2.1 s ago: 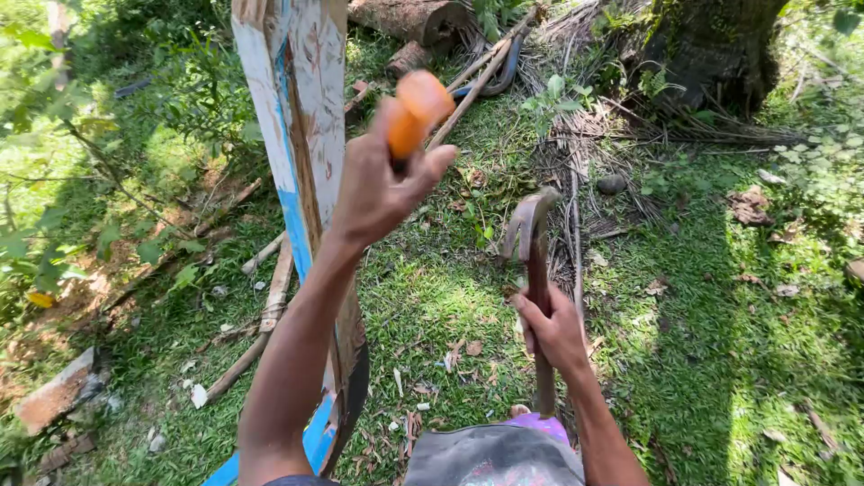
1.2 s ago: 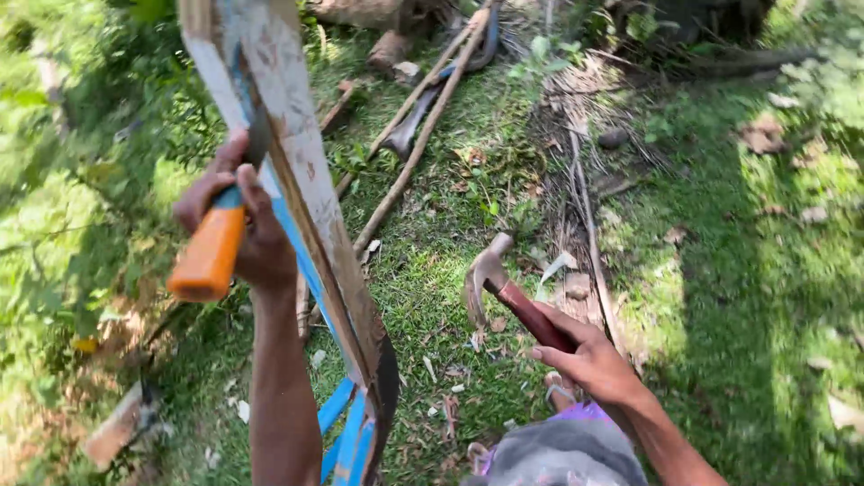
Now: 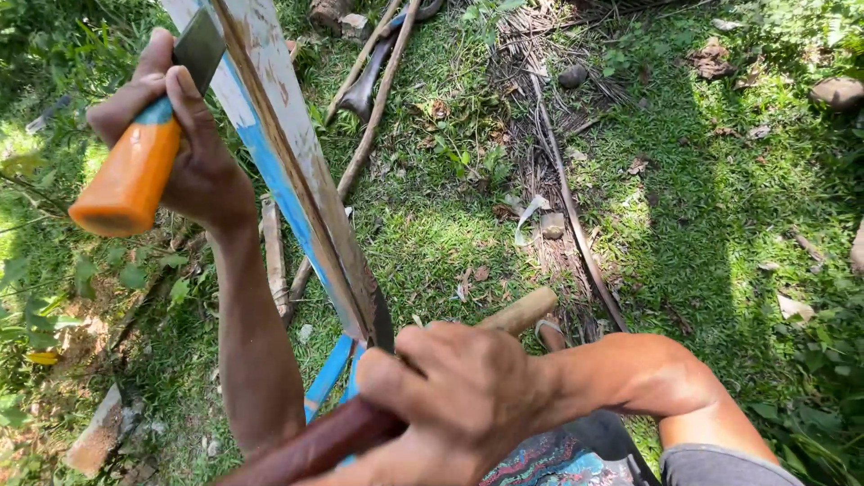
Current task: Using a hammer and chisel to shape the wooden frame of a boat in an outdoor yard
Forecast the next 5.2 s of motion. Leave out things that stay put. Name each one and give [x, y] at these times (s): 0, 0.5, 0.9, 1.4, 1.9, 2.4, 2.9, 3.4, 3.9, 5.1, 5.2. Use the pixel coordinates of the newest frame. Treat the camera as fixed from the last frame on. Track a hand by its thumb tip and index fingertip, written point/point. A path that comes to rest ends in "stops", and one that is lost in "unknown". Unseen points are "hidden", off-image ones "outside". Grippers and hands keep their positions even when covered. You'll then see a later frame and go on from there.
orange-handled chisel: [154, 121] [149, 119] [146, 118] [134, 115] [140, 107] [138, 101] [274, 133] [114, 84] [119, 80] [108, 72] [120, 59]
claw hammer with red-brown handle: [351, 429] [283, 369] [287, 377] [248, 306] [241, 253] [266, 382] [287, 286] [275, 355] [326, 415] [258, 383] [236, 198]
left hand: [175, 76]/[158, 92] [168, 76]/[151, 91] [166, 75]/[149, 93] [147, 75]/[141, 86] [162, 65]/[144, 76] [155, 59]/[140, 73] [284, 99]/[286, 97] [141, 44]/[116, 53] [143, 39]/[124, 53] [137, 37]/[123, 43] [152, 25]/[133, 22]
right hand: [354, 472]/[370, 371] [316, 369]/[345, 337] [330, 353]/[337, 337] [306, 322]/[335, 279] [266, 291]/[223, 269] [299, 354]/[321, 337] [351, 300]/[288, 309] [344, 345]/[270, 378] [356, 394]/[354, 357] [273, 353]/[312, 329] [278, 206]/[201, 223]

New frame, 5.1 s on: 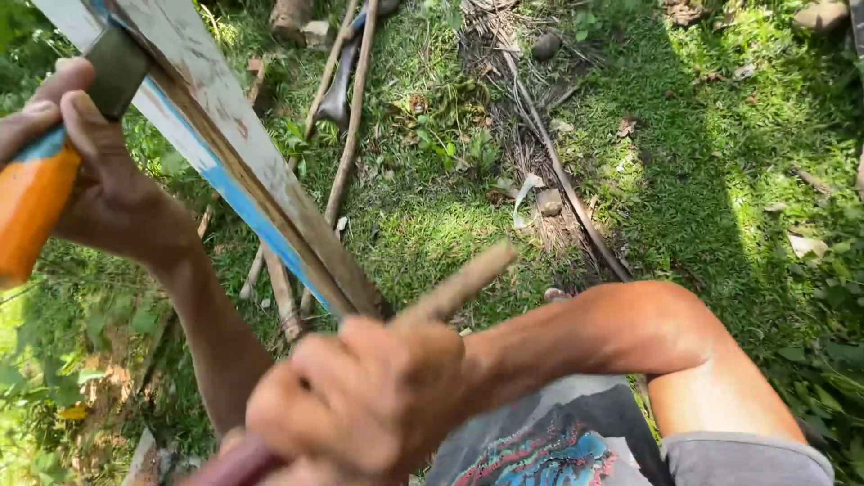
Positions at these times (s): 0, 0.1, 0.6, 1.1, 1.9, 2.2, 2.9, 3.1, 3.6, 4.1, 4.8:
orange-handled chisel: [45, 150] [52, 135] [2, 201] [38, 162] [33, 122] [302, 146] [170, 75] outside [447, 163] [408, 128] [334, 78]
claw hammer with red-brown handle: [250, 459] [203, 258] [240, 378] [235, 400] [198, 261] [289, 313] [504, 256] [573, 233] [620, 184] [591, 212] [586, 166]
left hand: [68, 107]/[53, 117] [78, 93]/[57, 94] [28, 156]/[9, 155] [55, 118]/[35, 142] [131, 75]/[122, 87] [316, 141]/[317, 127] [163, 66]/[140, 53] [46, 52]/[39, 32] [434, 136]/[445, 145] [420, 115]/[433, 112] [362, 43]/[353, 62]
right hand: [259, 427]/[302, 384] [250, 255]/[169, 293] [319, 357]/[232, 410] [298, 468]/[226, 479] [255, 279]/[184, 298] [339, 368]/[276, 333] [512, 286]/[493, 232] [577, 253]/[569, 225] [611, 196]/[605, 176] [580, 222]/[586, 237] [547, 189]/[557, 191]

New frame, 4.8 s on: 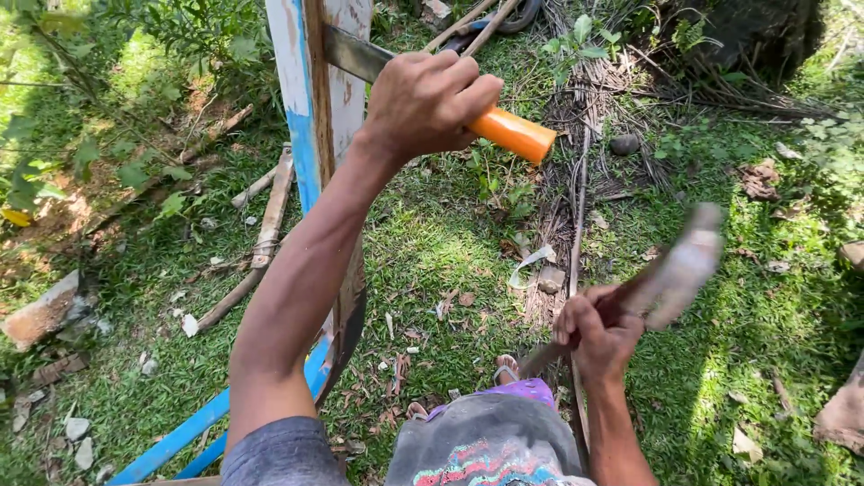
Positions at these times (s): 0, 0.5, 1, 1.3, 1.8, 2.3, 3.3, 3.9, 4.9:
orange-handled chisel: [452, 101] [447, 92] [330, 93] [199, 95] [185, 153] [187, 154] [207, 158] [228, 141] [228, 123]
claw hammer with red-brown handle: [621, 304] [524, 235] [537, 290] [520, 318] [457, 329] [413, 341] [263, 464] [263, 313] [287, 288]
left hand: [497, 87]/[477, 97] [483, 89]/[460, 104] unknown
right hand: [575, 301]/[582, 308] [487, 244]/[495, 259] [516, 295]/[517, 299] [500, 326]/[504, 325] [451, 365]/[464, 308] [422, 384]/[422, 331] [269, 476]/[281, 427] [275, 330]/[218, 342] [282, 352]/[271, 325]

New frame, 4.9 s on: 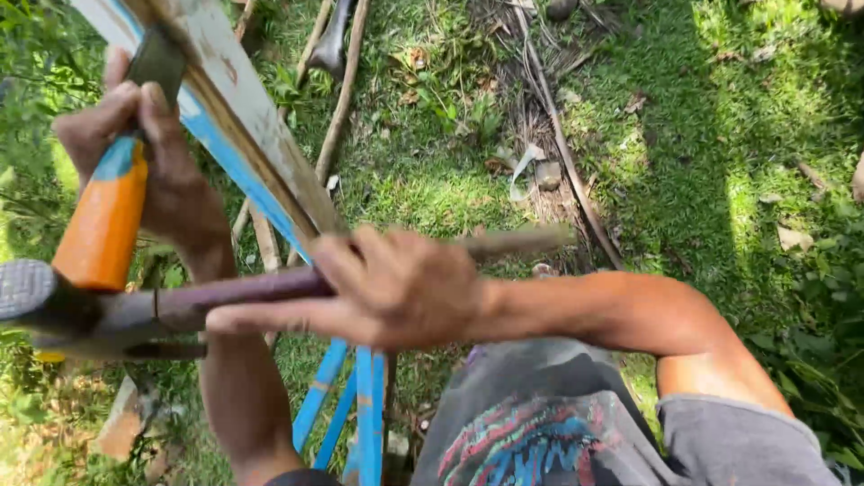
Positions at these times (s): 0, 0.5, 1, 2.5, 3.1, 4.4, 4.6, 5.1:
orange-handled chisel: [121, 162] [208, 173] [86, 179] [96, 175] [114, 154] [169, 142] [109, 216] [128, 208]
claw hammer with red-brown handle: [263, 290] [289, 309] [286, 374] [291, 357] [261, 352] [307, 267] [325, 342] [335, 383]
left hand: [137, 102]/[130, 115] [187, 132]/[197, 116] [107, 102]/[99, 124] [132, 111]/[114, 128] [134, 84]/[130, 112] [173, 101]/[156, 114] [151, 150]/[134, 167] [149, 149]/[141, 172]
right hand: [293, 351]/[265, 331] [329, 299]/[261, 335] [340, 358]/[264, 409] [342, 346]/[264, 389] [268, 372]/[225, 379] [362, 268]/[294, 301] [368, 340]/[301, 370] [381, 368]/[304, 416]

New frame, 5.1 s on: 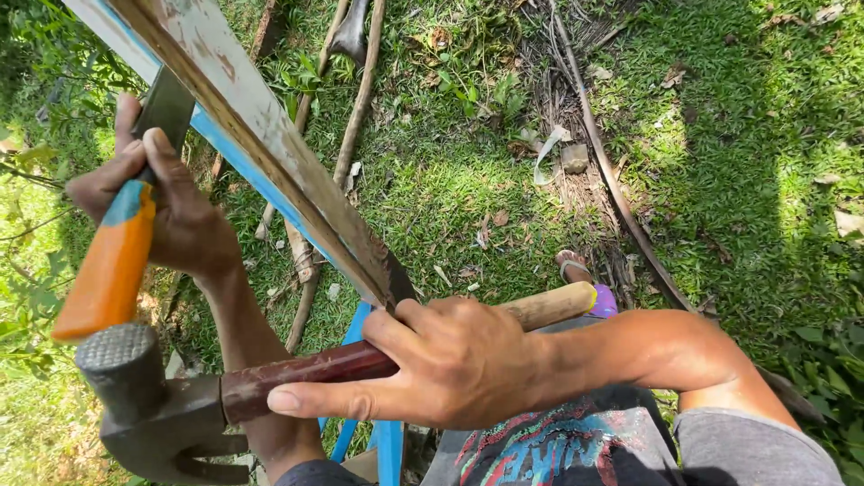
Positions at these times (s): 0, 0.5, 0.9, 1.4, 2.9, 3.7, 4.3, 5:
orange-handled chisel: [130, 205] [129, 210] [157, 207] [153, 201] [140, 185] [185, 175] [113, 168] [148, 205]
claw hammer with red-brown handle: [317, 373] [329, 374] [332, 398] [287, 323] [270, 338] [279, 296] [315, 426] [280, 376]
left hand: [146, 149]/[140, 170] [152, 149]/[145, 172] [164, 144]/[166, 174] [162, 141]/[165, 168] [151, 118]/[154, 144] [186, 109]/[173, 112] [131, 95]/[127, 116] [171, 143]/[158, 164]
right hand: [365, 358]/[285, 403] [368, 368]/[295, 405] [323, 408]/[274, 420] [312, 335]/[261, 358] [273, 385]/[230, 384] [322, 281]/[249, 314] [301, 424]/[318, 370] [319, 380]/[261, 417]

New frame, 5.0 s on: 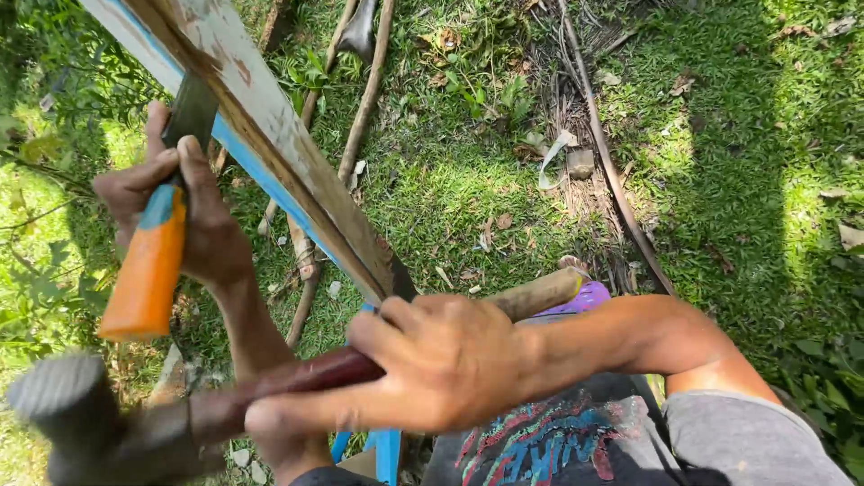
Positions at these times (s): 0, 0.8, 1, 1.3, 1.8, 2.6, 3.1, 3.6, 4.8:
orange-handled chisel: [161, 207] [178, 230] [197, 157] [251, 99] [422, 131] [352, 73] [359, 69] [401, 172] [370, 212]
claw hammer with red-brown handle: [290, 383] [424, 312] [520, 263] [594, 220] [668, 173] [627, 173] [492, 170] [566, 187] [548, 193]
left hand: [186, 145]/[172, 165] [211, 162]/[197, 172] [233, 136]/[199, 136] [227, 82]/[201, 65] [426, 108]/[422, 80] [389, 17]/[373, 45] [389, 33]/[378, 39] [430, 107]/[399, 147] [369, 163]/[361, 180]
right hand: [328, 387]/[271, 425] [446, 339]/[427, 288] [520, 291]/[506, 232] [587, 251]/[585, 224] [654, 182]/[648, 173] [565, 193]/[583, 201] [441, 189]/[468, 196] [535, 212]/[550, 226] [540, 212]/[561, 222]

